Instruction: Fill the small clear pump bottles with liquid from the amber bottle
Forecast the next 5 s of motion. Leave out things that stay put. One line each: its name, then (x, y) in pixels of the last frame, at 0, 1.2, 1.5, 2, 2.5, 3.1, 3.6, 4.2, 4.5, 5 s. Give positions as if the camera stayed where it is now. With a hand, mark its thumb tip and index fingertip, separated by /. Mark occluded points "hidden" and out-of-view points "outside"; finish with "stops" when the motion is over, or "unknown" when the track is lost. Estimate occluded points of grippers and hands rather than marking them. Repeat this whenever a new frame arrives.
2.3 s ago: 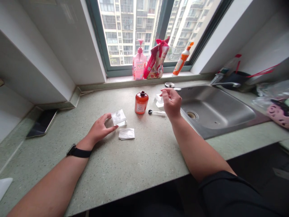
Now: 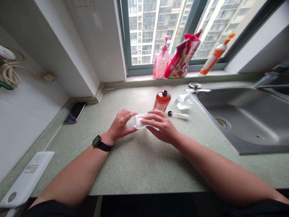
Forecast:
small clear square bottle: (137, 122) (138, 119) (139, 118) (138, 118) (138, 116) (138, 117) (138, 117) (138, 117) (139, 118) (140, 118)
folded white tissue: (142, 120) (145, 116) (145, 115) (145, 115) (148, 130) (148, 137) stops
white pump head with tube: (182, 116) (182, 116) (182, 116) (182, 116) (182, 116) (182, 116) (182, 116) (184, 108) (182, 95) (156, 94)
left hand: (139, 127)/(139, 115) (140, 129)/(137, 114) (140, 129)/(136, 114) (140, 128)/(135, 114) (138, 124)/(132, 114) (138, 123)/(132, 114) (139, 124)/(133, 114) stops
right hand: (147, 126)/(140, 123) (149, 121)/(143, 119) (151, 119)/(144, 116) (152, 118)/(146, 116) (147, 125)/(145, 125) (148, 130)/(149, 132) (179, 111)/(179, 109) (184, 114)/(185, 110) (182, 101)/(183, 96) (154, 99)/(154, 95)

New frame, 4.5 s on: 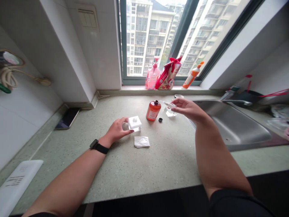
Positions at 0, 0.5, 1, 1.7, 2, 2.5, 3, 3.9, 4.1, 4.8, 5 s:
white pump head with tube: (170, 105) (151, 103) (146, 110) (137, 115) (135, 118) stops
left hand: (133, 131)/(129, 122) (134, 132)/(131, 122) (134, 132)/(131, 120) (135, 130)/(134, 117) (135, 130)/(134, 118) (135, 130)/(133, 118) (135, 130)/(133, 118) stops
right hand: (171, 110)/(171, 106) (149, 107)/(149, 104) (145, 113)/(143, 111) (140, 119)/(134, 115) (138, 121)/(134, 119) (137, 121)/(131, 118) (138, 120)/(130, 113) (137, 122)/(132, 116) (137, 122)/(132, 116) (137, 109)/(133, 109) (135, 111)/(131, 109)

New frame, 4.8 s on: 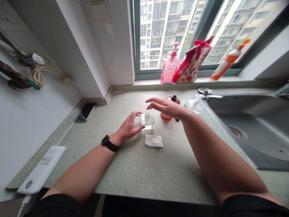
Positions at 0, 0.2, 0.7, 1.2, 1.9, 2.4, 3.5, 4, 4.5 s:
small clear square bottle: (147, 122) (147, 122) (147, 122) (147, 122) (147, 122) (147, 122) (144, 120) (142, 120) (141, 118)
white pump head with tube: (148, 115) (147, 114) (147, 115) (147, 114) (147, 114) (146, 114) (144, 113) (143, 112) (142, 111)
left hand: (145, 127)/(143, 114) (145, 128)/(142, 114) (145, 127)/(142, 113) (146, 127)/(142, 112) (145, 127)/(142, 111) (145, 127)/(141, 110) (143, 125)/(138, 109) (144, 124)/(136, 109) (143, 123)/(135, 109)
right hand: (149, 105)/(144, 104) (147, 107)/(142, 105) (147, 106)/(144, 102) (146, 108)/(144, 110) (149, 107)/(144, 108) (150, 117)/(140, 111) (146, 117)/(139, 110) (143, 116)/(141, 111) (141, 115)/(139, 110)

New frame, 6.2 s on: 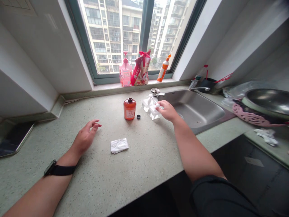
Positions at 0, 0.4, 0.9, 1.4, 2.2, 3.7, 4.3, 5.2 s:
amber bottle: (130, 109) (130, 109) (130, 109) (116, 118) (104, 126) (104, 124) (109, 127) (106, 127)
small black screw cap: (139, 117) (139, 117) (139, 117) (139, 117) hidden (125, 122) (121, 119) (119, 121)
left hand: (98, 124)/(99, 122) (99, 124)/(100, 122) (100, 126)/(101, 122) (109, 135)/(104, 120) (110, 136)/(104, 119) (108, 133)/(101, 118) (109, 137)/(106, 123) (105, 135)/(104, 121)
right hand: (156, 108)/(155, 107) (156, 109)/(155, 106) (137, 107)/(145, 90) (115, 122)/(124, 103) (127, 117)/(130, 102) (124, 116)/(126, 119) (124, 116)/(121, 115) (121, 122)/(119, 120)

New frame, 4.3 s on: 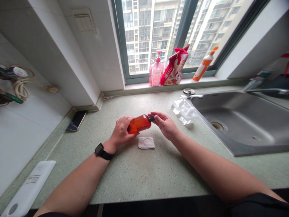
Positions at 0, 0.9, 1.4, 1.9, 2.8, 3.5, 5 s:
amber bottle: (139, 124) (137, 123) (136, 122) (136, 122) (138, 124) (142, 126) (168, 109)
small black screw cap: (152, 119) (150, 120) (148, 117) (148, 118) (151, 120) (151, 121) (172, 100)
left hand: (137, 133)/(136, 119) (134, 130)/(134, 117) (132, 128)/(132, 116) (133, 129)/(133, 116) (135, 131)/(136, 117) (141, 138)/(139, 119) (134, 127)/(135, 120)
right hand: (154, 116)/(151, 114) (151, 121)/(148, 119) (155, 116)/(150, 119) (152, 119)/(149, 116) (150, 122)/(149, 119) (142, 135)/(144, 120) (160, 117)/(163, 104)

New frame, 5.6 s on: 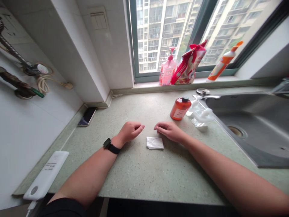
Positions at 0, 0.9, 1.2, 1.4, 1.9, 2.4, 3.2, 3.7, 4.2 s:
amber bottle: (180, 109) (180, 109) (180, 109) (180, 109) (179, 109) (165, 111) (141, 119) stops
small black screw cap: (185, 100) (185, 100) (185, 100) (185, 100) (184, 98) (171, 99) (148, 112) (147, 112) (150, 114)
left hand: (144, 127)/(135, 132) (144, 131)/(135, 134) (144, 131)/(135, 134) (144, 131)/(135, 134) (144, 131)/(135, 134) (144, 127)/(143, 125) (145, 128)/(139, 112) (144, 128)/(140, 114) (142, 124)/(137, 111)
right hand: (155, 128)/(155, 132) (154, 132)/(153, 133) (154, 132)/(153, 133) (157, 121)/(154, 122) (183, 94)/(185, 96) (165, 101)/(169, 102) (147, 114)/(148, 113) (150, 113)/(143, 109) (149, 116)/(149, 108)

